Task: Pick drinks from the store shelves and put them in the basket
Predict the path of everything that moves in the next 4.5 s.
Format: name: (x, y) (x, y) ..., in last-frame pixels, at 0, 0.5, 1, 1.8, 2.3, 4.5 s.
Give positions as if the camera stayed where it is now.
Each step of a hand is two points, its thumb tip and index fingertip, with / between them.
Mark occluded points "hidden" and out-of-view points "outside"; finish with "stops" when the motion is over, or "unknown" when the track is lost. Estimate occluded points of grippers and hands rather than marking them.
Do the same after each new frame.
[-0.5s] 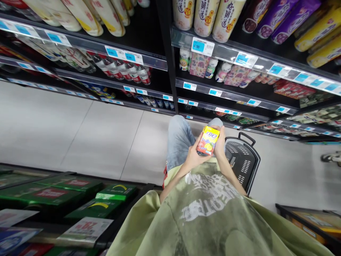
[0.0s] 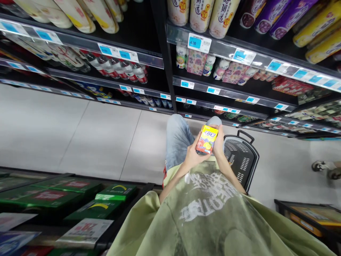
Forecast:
yellow and red drink carton: (207, 139) (204, 138) (195, 138) (194, 137) (200, 137) hidden
left hand: (210, 154)/(202, 132) (207, 149)/(197, 133) (190, 137)/(197, 140) (189, 137)/(197, 139) (201, 144)/(194, 131) (182, 148)/(181, 149)

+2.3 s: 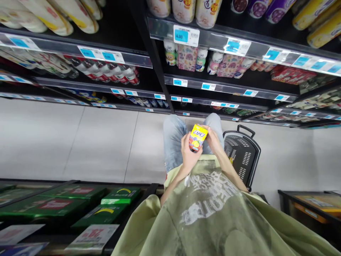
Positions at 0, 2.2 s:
left hand: (200, 145)/(191, 132) (180, 149)/(180, 150)

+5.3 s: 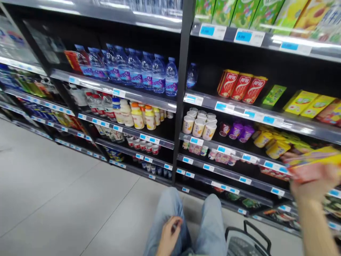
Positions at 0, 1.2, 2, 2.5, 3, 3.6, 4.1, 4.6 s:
yellow and red drink carton: (313, 164) (194, 215) (193, 215) (194, 216) (197, 220) (193, 232) (192, 230) (198, 225)
left hand: (183, 220)/(183, 224) (189, 227)/(189, 210) (188, 228)/(189, 211) (189, 229)/(190, 211) (193, 233)/(193, 216) (186, 223)/(197, 232) (187, 222)/(199, 232) (198, 236)/(193, 217)
right hand: (298, 167)/(290, 158) (201, 212)/(204, 216) (201, 211)/(202, 212) (201, 213)/(203, 212) (200, 214)/(199, 213) (207, 212)/(204, 214) (203, 214)/(201, 214) (201, 218)/(199, 207)

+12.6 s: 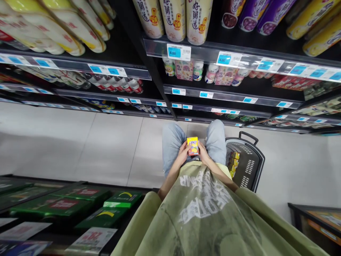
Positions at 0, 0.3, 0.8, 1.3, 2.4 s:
yellow and red drink carton: (193, 146) (194, 145) (192, 143) (186, 146) (187, 144)
left hand: (191, 144)/(191, 140) (196, 153)/(192, 139) (197, 151)/(191, 141) (181, 143)/(187, 143) (187, 145)/(186, 137)
right hand: (197, 141)/(194, 143) (197, 140)/(194, 143) (197, 142)/(196, 143) (195, 144)/(193, 147) (190, 150)/(191, 143)

